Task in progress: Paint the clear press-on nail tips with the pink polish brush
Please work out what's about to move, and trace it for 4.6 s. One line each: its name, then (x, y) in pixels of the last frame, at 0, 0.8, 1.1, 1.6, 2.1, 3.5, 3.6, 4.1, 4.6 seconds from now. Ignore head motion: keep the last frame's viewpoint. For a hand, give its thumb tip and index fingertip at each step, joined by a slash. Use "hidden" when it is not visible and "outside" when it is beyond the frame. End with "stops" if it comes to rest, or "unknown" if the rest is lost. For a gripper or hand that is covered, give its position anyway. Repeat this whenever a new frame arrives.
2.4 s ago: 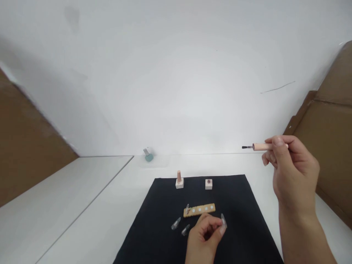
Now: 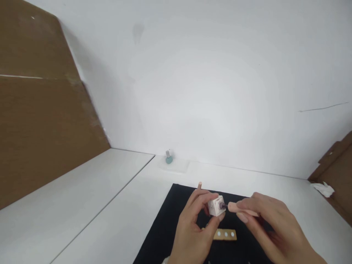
pink-handled polish brush: (238, 208) (234, 206) (232, 202) (232, 202) (233, 200) (234, 201) (235, 200) (238, 196) (237, 195)
open square polish bottle: (217, 206) (217, 210) (217, 211) (219, 214) (222, 218) (223, 218) (224, 218) (222, 214) (223, 212)
left hand: (217, 211)/(220, 199) (219, 214)/(223, 200) (222, 216)/(223, 201) (224, 205)/(229, 213) (225, 204)/(224, 222) (230, 222)/(225, 217) (230, 223)/(226, 217) (230, 220)/(224, 212) (231, 214)/(227, 212)
right hand: (243, 213)/(236, 212) (232, 201)/(234, 209) (234, 199)/(230, 205) (233, 198)/(231, 204) (231, 191)/(231, 195) (228, 194)/(233, 203) (231, 191)/(236, 201) (236, 188)/(238, 193) (234, 189)/(234, 193)

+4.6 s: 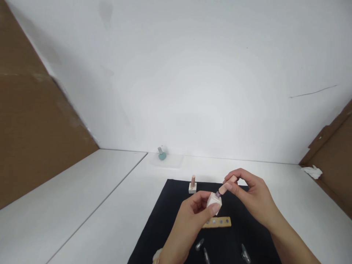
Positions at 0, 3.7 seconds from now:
pink-handled polish brush: (227, 185) (274, 166)
open square polish bottle: (214, 202) (227, 194)
clear press-on nail tip: (206, 255) (170, 238)
left hand: (222, 203)/(219, 201) (170, 231)/(168, 236)
right hand: (224, 180)/(225, 183) (278, 155)/(271, 165)

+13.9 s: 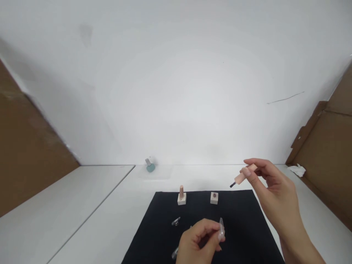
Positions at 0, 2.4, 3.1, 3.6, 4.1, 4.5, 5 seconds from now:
pink-handled polish brush: (244, 175) (257, 180) (220, 183) (217, 186) (217, 186) (217, 187) (225, 178)
open square polish bottle: (214, 197) (214, 197) (214, 197) (214, 197) (214, 197) (214, 197) (220, 187)
clear press-on nail tip: (175, 253) (175, 253) (173, 246) (176, 251) (174, 254) stops
right hand: (244, 167)/(244, 166) (256, 167)/(256, 162) (219, 175)/(218, 176) (217, 180)/(215, 180) (216, 181)/(214, 181) (217, 184)/(213, 182) (225, 176)/(221, 172)

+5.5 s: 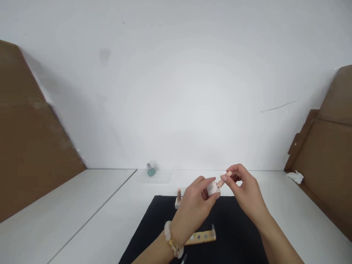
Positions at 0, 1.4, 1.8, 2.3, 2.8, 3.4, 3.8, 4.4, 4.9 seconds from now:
pink-handled polish brush: (224, 180) (226, 177) (226, 175) (226, 177) (225, 177) (225, 177) (225, 178) (224, 179) (231, 172)
open square polish bottle: (213, 189) (216, 185) (214, 181) (216, 185) (217, 188) (216, 188) (216, 189) (217, 191) (214, 195)
left hand: (217, 191)/(219, 181) (219, 190)/(218, 185) (217, 184)/(217, 181) (222, 189)/(219, 184) (226, 186)/(221, 187) (224, 188)/(220, 186) (224, 189)/(220, 186) (225, 189)/(219, 189) (214, 201)/(215, 193)
right hand: (223, 174)/(227, 176) (225, 172)/(229, 175) (228, 170)/(228, 170) (225, 169)/(226, 170) (225, 170)/(225, 170) (224, 169)/(226, 170) (224, 170)/(225, 170) (223, 171)/(225, 172) (233, 163)/(234, 166)

